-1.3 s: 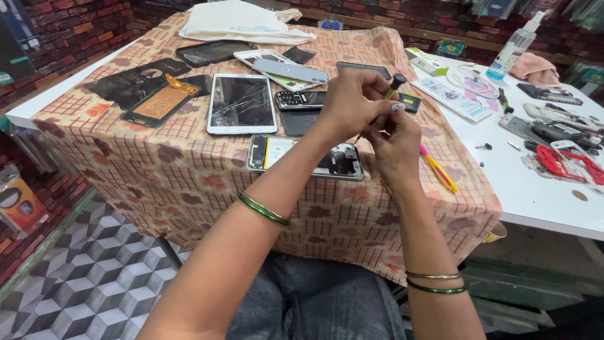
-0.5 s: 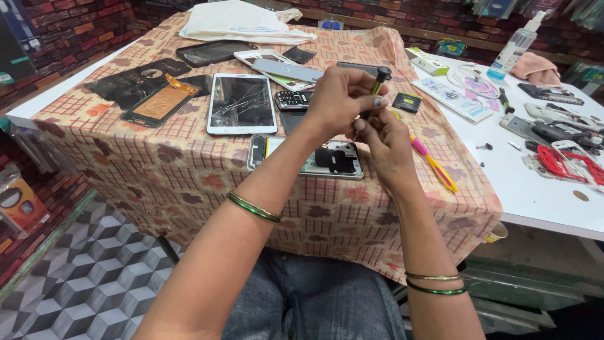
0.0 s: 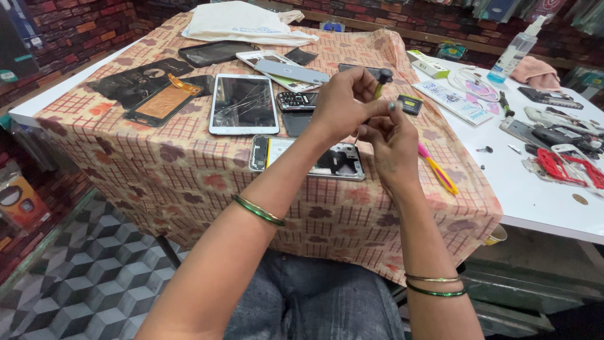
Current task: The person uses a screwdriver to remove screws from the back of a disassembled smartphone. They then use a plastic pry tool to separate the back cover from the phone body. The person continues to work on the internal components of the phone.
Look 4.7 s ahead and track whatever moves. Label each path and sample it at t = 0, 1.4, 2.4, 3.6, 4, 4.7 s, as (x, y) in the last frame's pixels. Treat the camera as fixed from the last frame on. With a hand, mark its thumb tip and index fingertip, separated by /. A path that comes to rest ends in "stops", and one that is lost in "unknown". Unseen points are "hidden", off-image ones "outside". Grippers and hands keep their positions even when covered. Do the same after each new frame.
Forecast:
black and green precision screwdriver: (372, 104) (370, 104) (400, 102) stops
left hand: (392, 104)/(374, 95) (387, 113)/(372, 96) (341, 134)/(350, 139) (348, 148)/(344, 137) (335, 124)/(334, 115) (317, 104)/(317, 98)
right hand: (367, 125)/(368, 114) (358, 126)/(362, 119) (380, 115)/(387, 108) stops

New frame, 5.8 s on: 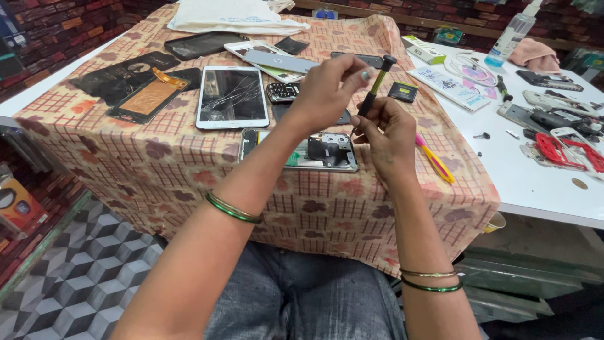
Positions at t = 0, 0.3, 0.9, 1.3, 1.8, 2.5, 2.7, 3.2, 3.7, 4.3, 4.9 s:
black and green precision screwdriver: (371, 96) (371, 96) (372, 100) (367, 95) (363, 97) (363, 96) (359, 97) (359, 97) (363, 98) (366, 100) (401, 90)
left hand: (371, 72)/(367, 74) (384, 83)/(385, 70) (383, 95)/(376, 80) (390, 87)/(376, 78) (381, 86)/(368, 78) (368, 80)/(378, 75) (369, 86)/(360, 74) (366, 84)/(373, 76) (377, 82)/(386, 78) (379, 97)/(367, 82) (335, 129)/(345, 135)
right hand: (352, 118)/(361, 110) (356, 120)/(360, 114) (351, 120)/(360, 117) (355, 116)/(358, 105) (349, 118)/(348, 116) (354, 115)/(349, 100) (349, 117)/(350, 112) (357, 117)/(353, 98) (354, 120)/(364, 93) (348, 121)/(359, 112) (380, 100)/(393, 96)

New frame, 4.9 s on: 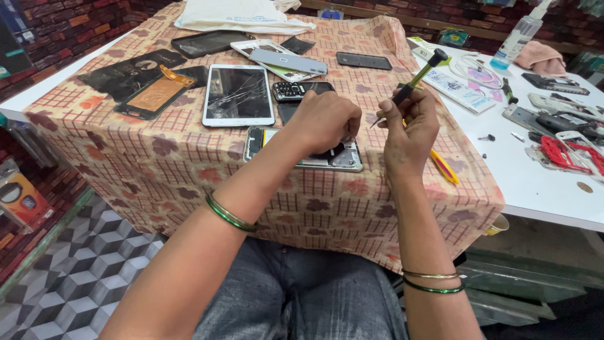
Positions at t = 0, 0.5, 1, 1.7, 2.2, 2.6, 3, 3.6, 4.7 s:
black and green precision screwdriver: (406, 90) (399, 92) (380, 97) (375, 97) (376, 96) (374, 99) (372, 98) stops
left hand: (340, 128)/(349, 134) (344, 129)/(351, 135) (340, 136)/(344, 128) (358, 97)/(357, 78) (380, 91)/(382, 77) (392, 98)/(377, 85) (379, 86)/(392, 74) (390, 103)/(364, 95) (374, 89)/(374, 75)
right hand: (385, 100)/(398, 95) (381, 102)/(393, 97) (361, 114)/(371, 107) (364, 117)/(361, 99) (362, 114)/(359, 110) (364, 118)/(364, 114) (367, 114)/(355, 112) (360, 123)/(366, 111) (355, 121)/(357, 111)

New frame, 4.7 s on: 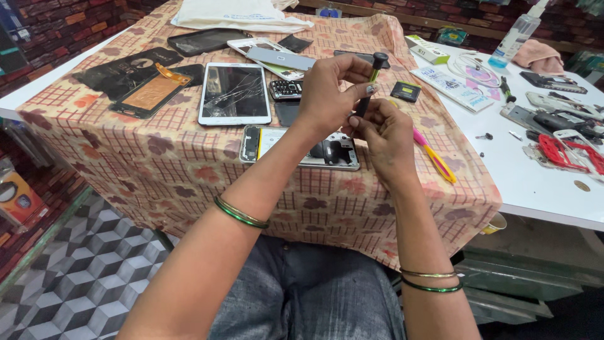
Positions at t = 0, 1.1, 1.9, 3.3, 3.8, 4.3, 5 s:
black and green precision screwdriver: (366, 97) (369, 95) (390, 94) (402, 95) stops
left hand: (371, 87)/(370, 73) (370, 84)/(375, 71) (364, 89)/(359, 82) (343, 137)/(345, 127) (350, 137)/(345, 130) (340, 131)/(344, 133) (349, 132)/(347, 129)
right hand: (352, 119)/(353, 109) (356, 117)/(350, 110) (374, 105)/(374, 101) (389, 102)/(384, 103) stops

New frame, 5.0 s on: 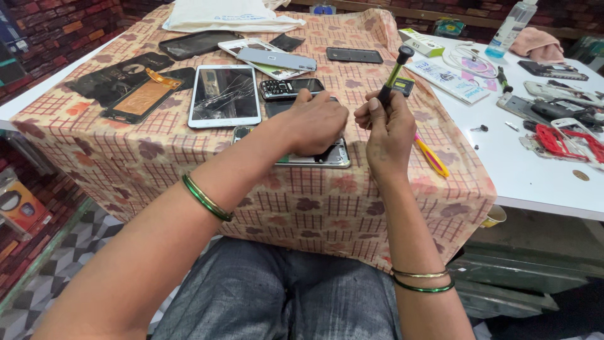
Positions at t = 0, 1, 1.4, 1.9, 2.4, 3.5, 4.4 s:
black and green precision screwdriver: (386, 91) (368, 90) (369, 90) (358, 99) (350, 97) (354, 96) (349, 97)
left hand: (338, 130)/(336, 127) (326, 93)/(322, 89) (328, 116)/(329, 109) (327, 117)/(330, 117) (321, 115)/(327, 116) (374, 78)/(360, 63) (365, 92)/(348, 81)
right hand: (373, 98)/(369, 99) (355, 106)/(362, 98) (357, 107)/(365, 92) (348, 114)/(358, 95) (346, 114)/(345, 89) (340, 120)/(346, 111) (341, 120)/(350, 106)

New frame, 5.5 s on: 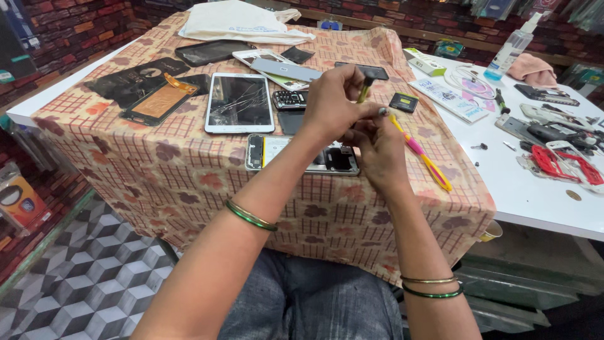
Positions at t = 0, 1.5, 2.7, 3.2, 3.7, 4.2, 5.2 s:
black and green precision screwdriver: (356, 112) (356, 111) (397, 101) (403, 111) stops
left hand: (380, 110)/(355, 97) (374, 97)/(365, 94) (328, 137)/(332, 141) (332, 137)/(338, 136) (341, 144)/(341, 142) (342, 154)/(338, 144) (328, 143)/(334, 144)
right hand: (356, 132)/(353, 120) (352, 130)/(352, 128) (372, 116)/(380, 117) stops

